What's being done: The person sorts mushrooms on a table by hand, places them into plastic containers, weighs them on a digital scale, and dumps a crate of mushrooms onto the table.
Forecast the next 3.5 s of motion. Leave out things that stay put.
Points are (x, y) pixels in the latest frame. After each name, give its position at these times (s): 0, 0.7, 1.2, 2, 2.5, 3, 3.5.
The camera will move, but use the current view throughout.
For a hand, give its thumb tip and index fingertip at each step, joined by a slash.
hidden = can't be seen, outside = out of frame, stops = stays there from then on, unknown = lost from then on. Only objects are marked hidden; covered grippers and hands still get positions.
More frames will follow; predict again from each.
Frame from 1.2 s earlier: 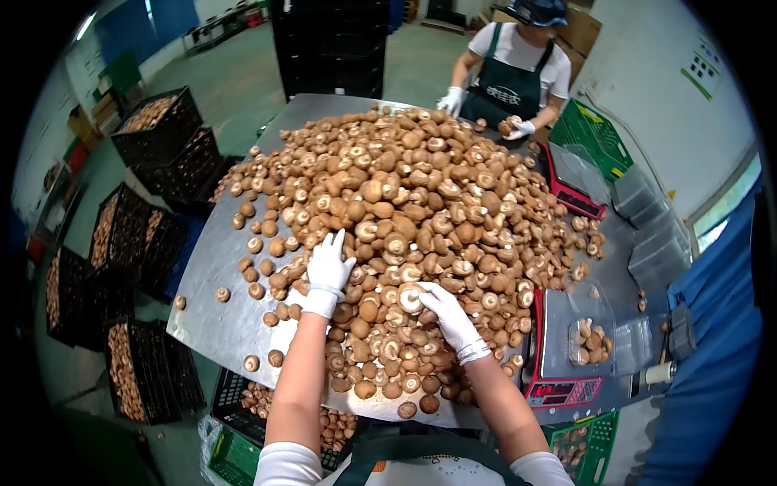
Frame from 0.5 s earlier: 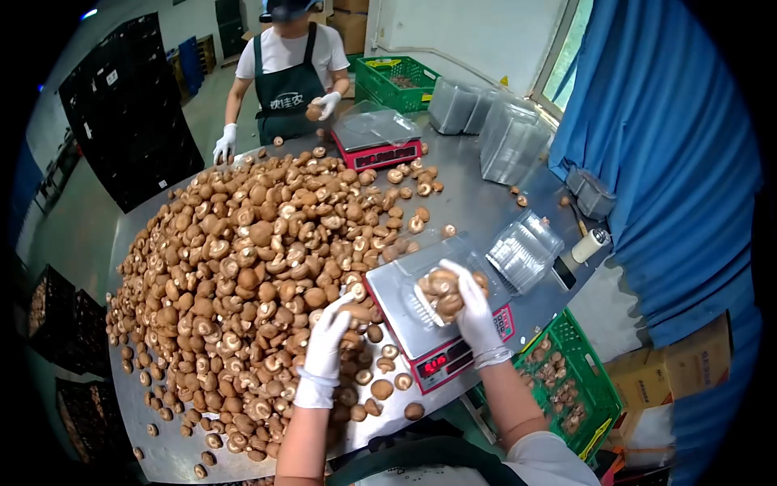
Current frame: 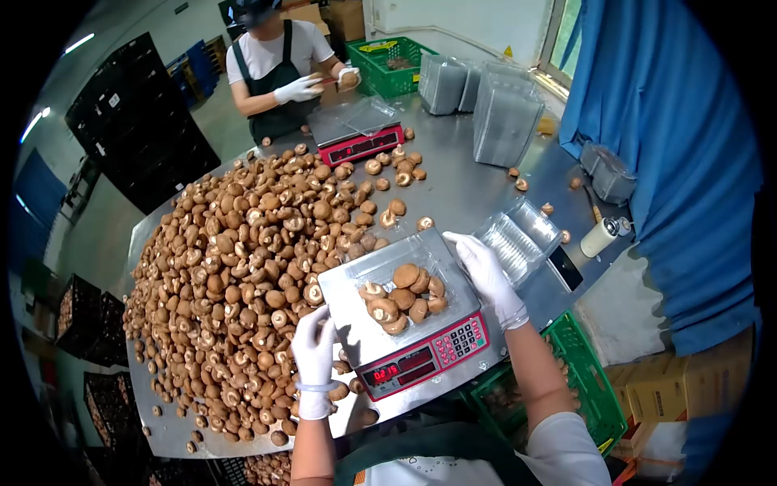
round brown mushroom: (309, 345) (374, 366) (399, 290) (412, 307) (412, 307) (425, 290) (375, 317)
large brown mushroom: (406, 275) (406, 275) (406, 275) (406, 275) (408, 276) (453, 260) (416, 270)
left hand: (332, 321)/(323, 307) (360, 340)/(371, 333) (401, 297)/(393, 267) (328, 338)/(322, 321) (410, 311)/(392, 280) (414, 303)/(402, 286) (340, 318)/(358, 299)
right hand: (456, 246)/(448, 236) (451, 287)/(456, 266) (470, 271)/(457, 260) (422, 276)/(423, 247) (424, 288)/(419, 266) (457, 265)/(448, 247) (404, 281)/(400, 244)

